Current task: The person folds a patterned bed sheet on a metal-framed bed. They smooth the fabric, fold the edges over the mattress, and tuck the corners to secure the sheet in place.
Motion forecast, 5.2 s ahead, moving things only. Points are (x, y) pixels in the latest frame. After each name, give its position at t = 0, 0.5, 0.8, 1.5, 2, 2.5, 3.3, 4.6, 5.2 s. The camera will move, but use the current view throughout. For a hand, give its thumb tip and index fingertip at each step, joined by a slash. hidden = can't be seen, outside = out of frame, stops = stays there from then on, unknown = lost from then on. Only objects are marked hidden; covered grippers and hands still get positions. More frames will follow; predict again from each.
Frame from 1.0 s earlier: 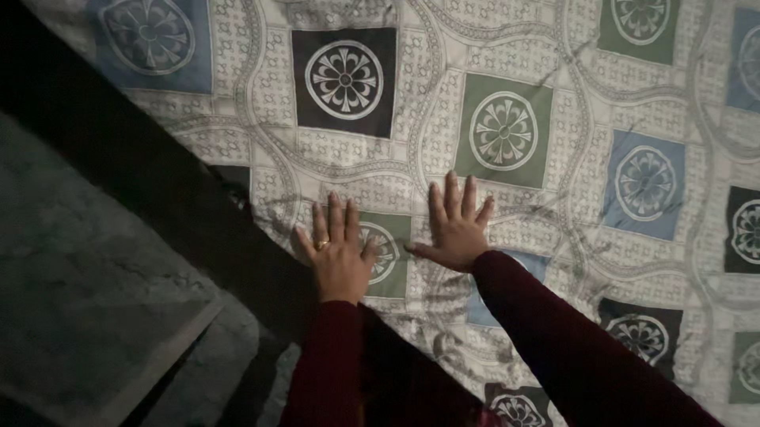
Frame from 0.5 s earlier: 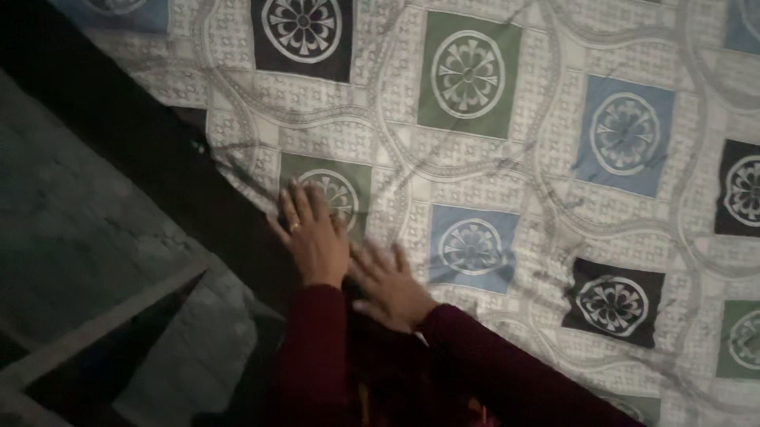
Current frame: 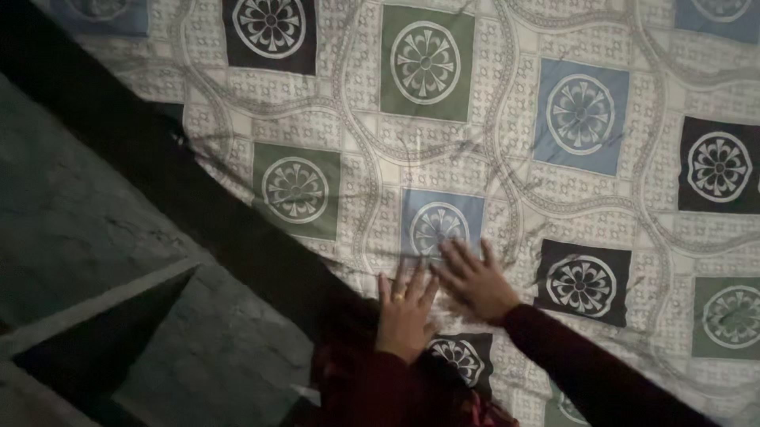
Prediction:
patterned bed sheet: (475, 154) (475, 159) (475, 161) (477, 165) (486, 170) (482, 170) (489, 170) (553, 253) (565, 281)
left hand: (438, 318)/(434, 269) (373, 304)/(354, 298) (367, 301)/(369, 306) (442, 287)/(413, 236) (446, 325)/(420, 253) (446, 325)/(419, 253) (445, 326)/(418, 251) (485, 369)/(460, 372) (480, 390)/(475, 400)
right hand: (439, 308)/(432, 257) (440, 335)/(435, 315) (427, 342)/(419, 334) (482, 258)/(494, 214) (526, 270)/(557, 212) (528, 277)/(557, 211) (530, 279)/(555, 210) (530, 273)/(553, 201) (493, 379)/(488, 330)

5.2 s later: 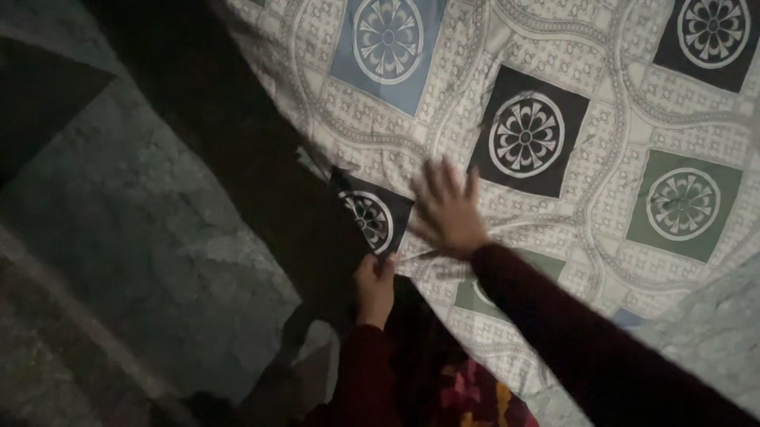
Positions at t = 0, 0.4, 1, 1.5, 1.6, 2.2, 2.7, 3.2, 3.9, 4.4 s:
patterned bed sheet: (511, 130) (526, 127) (555, 158) (543, 180) (542, 184) (559, 193) (552, 192) (549, 206) stops
left hand: (392, 256)/(385, 268) (390, 265)/(386, 263) (444, 315)/(438, 309) (431, 322)/(425, 321) (430, 324)/(424, 321) (483, 357)/(471, 357) (474, 371)/(464, 371) (496, 384)/(487, 380) (488, 388)/(481, 388) (477, 403)/(469, 403)
right hand: (406, 225)/(415, 171) (456, 279)/(467, 226) (483, 353)/(485, 336) (475, 352)/(476, 346) (471, 360)/(475, 349) (535, 369)/(547, 358) (531, 382)/(532, 371) (527, 385)/(527, 376) (535, 385)/(531, 375) (526, 398)/(525, 394)

